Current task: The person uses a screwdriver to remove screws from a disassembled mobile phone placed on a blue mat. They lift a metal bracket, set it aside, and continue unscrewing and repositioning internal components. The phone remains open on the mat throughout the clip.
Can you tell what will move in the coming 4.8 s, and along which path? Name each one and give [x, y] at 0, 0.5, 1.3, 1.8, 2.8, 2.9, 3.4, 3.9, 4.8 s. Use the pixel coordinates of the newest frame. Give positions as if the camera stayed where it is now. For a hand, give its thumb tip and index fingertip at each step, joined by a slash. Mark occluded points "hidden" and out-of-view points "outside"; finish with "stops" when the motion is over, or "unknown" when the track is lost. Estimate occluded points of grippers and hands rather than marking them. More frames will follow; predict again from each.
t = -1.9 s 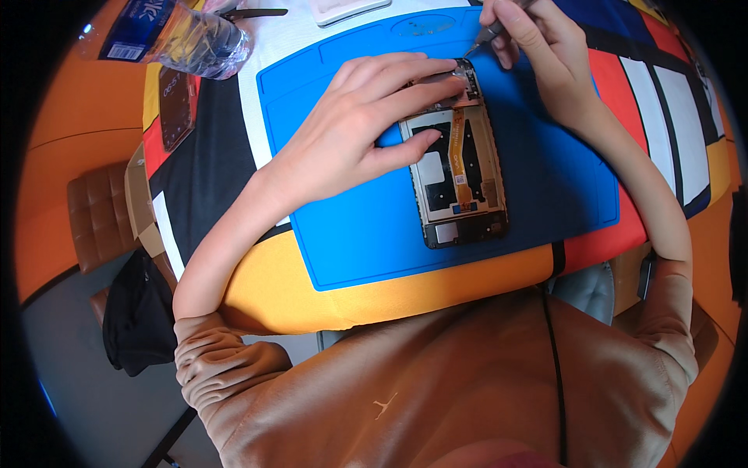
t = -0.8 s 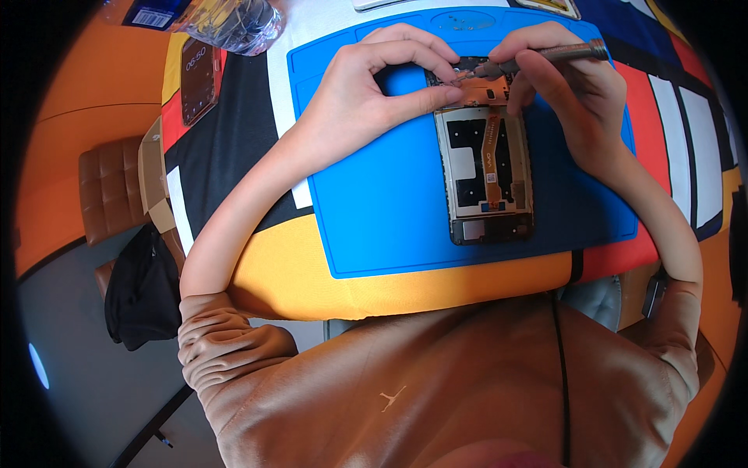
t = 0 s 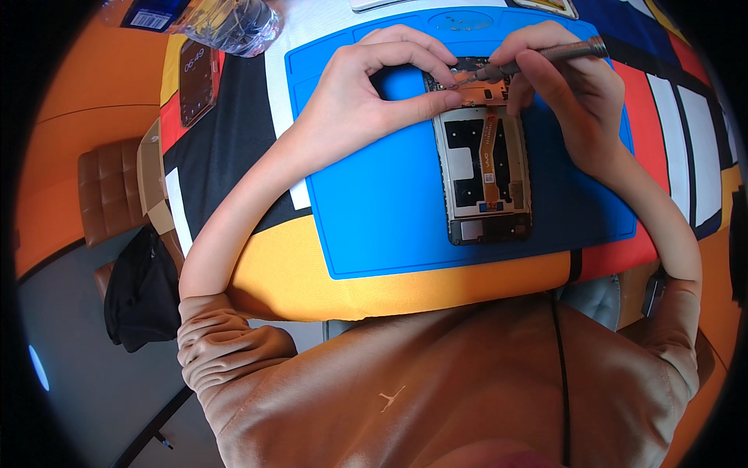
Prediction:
grey metal precision screwdriver: [538, 60] [536, 60] [539, 58] [553, 53] [544, 54] [545, 55] [547, 53] [548, 51] [552, 56]
left hand: [443, 106]/[448, 94] [445, 106]/[449, 92] [454, 109]/[456, 83] [456, 152]/[488, 109] unknown
right hand: [539, 67]/[503, 63] [535, 66]/[499, 60] [542, 57]/[505, 57] [542, 30]/[531, 56] [527, 57]/[518, 58] [531, 54]/[530, 70] [517, 69]/[512, 39] [518, 58]/[529, 25] [529, 51]/[546, 54]

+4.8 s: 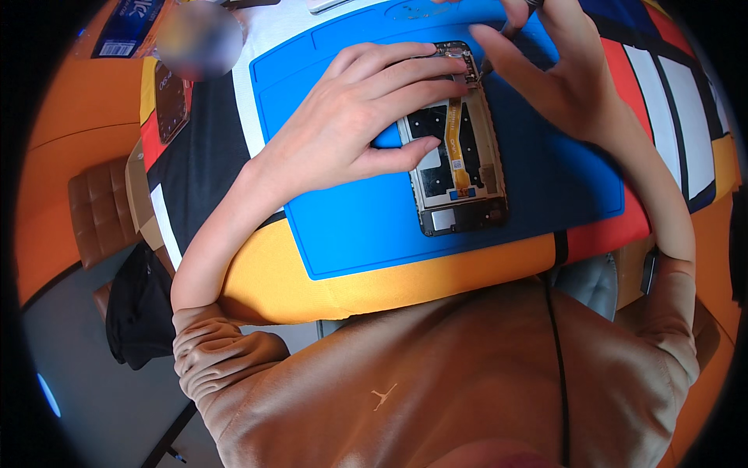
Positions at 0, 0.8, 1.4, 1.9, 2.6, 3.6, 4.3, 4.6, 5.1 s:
right hand: [486, 29]/[501, 29] [486, 54]/[513, 58] [484, 36]/[508, 37] [490, 41]/[517, 36] [489, 39]/[506, 36] [482, 35]/[486, 3] [486, 40]/outside [486, 35]/[492, 7] [471, 18]/outside

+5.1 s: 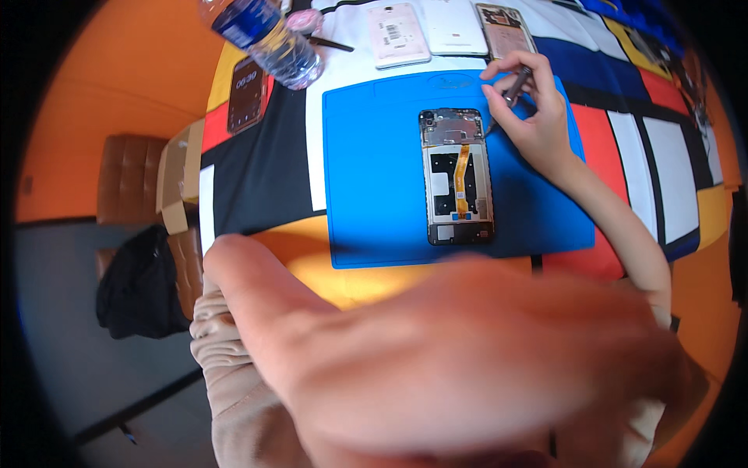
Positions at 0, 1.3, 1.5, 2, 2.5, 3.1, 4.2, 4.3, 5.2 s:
grey metal precision screwdriver: [511, 96] [504, 93] [500, 91] [505, 86] [504, 81] [501, 68] [477, 109] stops
left hand: [550, 464]/[583, 430] outside [481, 377]/[497, 365] [385, 102]/[406, 94] [440, 154]/[446, 112] unknown
right hand: [482, 92]/[496, 66] [480, 92]/[491, 72] [478, 91]/[490, 68] [482, 87]/[494, 38] [489, 75]/[484, 96] [496, 61]/[474, 62] [477, 101]/[451, 110] [477, 101]/[451, 109] [476, 108]/[450, 114]

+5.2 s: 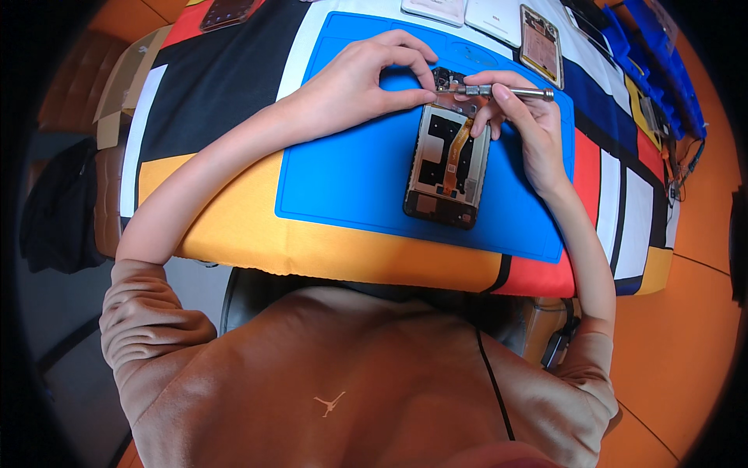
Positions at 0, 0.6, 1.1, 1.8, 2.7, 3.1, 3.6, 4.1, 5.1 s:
grey metal precision screwdriver: [497, 91] [543, 92] [528, 51] [496, 54] [490, 58] [487, 57] [492, 53] [494, 53] [489, 57]
left hand: [427, 103]/[424, 92] [430, 104]/[458, 69] [432, 102]/[452, 70] stops
right hand: [502, 88]/[466, 83] [547, 80]/[517, 81] [532, 35]/[505, 43] [489, 42]/[479, 57] [461, 46]/[485, 27] [474, 59]/[484, 40] [485, 53]/[497, 41] [486, 49]/[508, 46] [471, 50]/[490, 37]

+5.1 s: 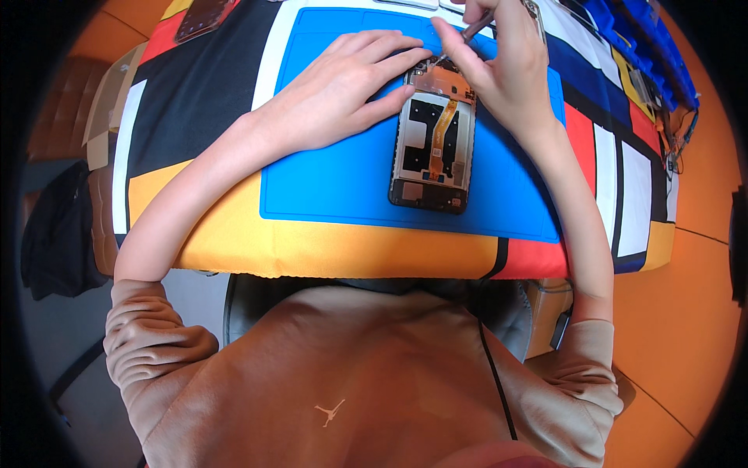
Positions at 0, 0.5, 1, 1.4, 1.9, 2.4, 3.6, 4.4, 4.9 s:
right hand: [447, 31]/[464, 15] [454, 31]/[472, 25] [463, 26]/[477, 13] [460, 24]/[471, 9] [445, 9]/[462, 0] [464, 25]/[479, 18] [454, 43]/[465, 19] [458, 29]/[474, 11] [467, 21]/[477, 8]

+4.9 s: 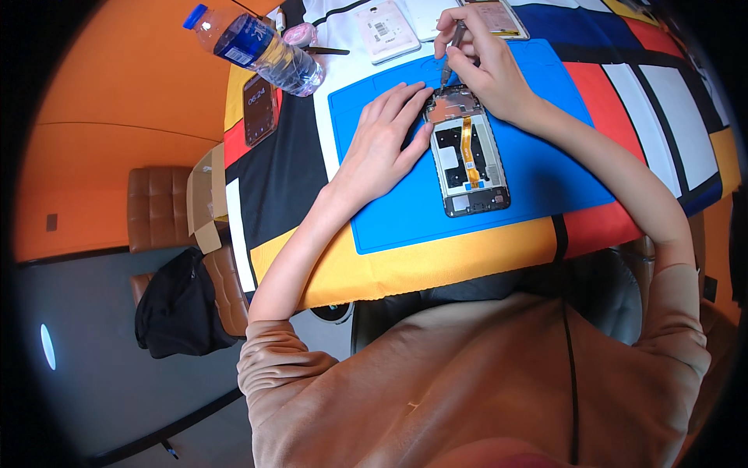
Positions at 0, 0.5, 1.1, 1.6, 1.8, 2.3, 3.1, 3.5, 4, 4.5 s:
grey metal precision screwdriver: [452, 53] [453, 40] [459, 43] [444, 68] [444, 69] [445, 69] [444, 71] [451, 64] [446, 71] [438, 77]
left hand: [433, 129]/[429, 91] [432, 128]/[429, 91] [416, 112]/[411, 84] [423, 122]/[417, 111] [425, 121]/[417, 114] [423, 122]/[417, 115] [422, 122]/[417, 115] [424, 126]/[420, 101] [431, 134]/[427, 92] [431, 134]/[426, 92]
right hand: [441, 47]/[440, 31] [453, 32]/[455, 26] [453, 33]/[455, 28] [441, 60]/[441, 49] [441, 61]/[439, 48] [444, 61]/[441, 48] [441, 70]/[436, 57] [448, 62]/[440, 38] [446, 66]/[433, 35] [435, 77]/[419, 48]

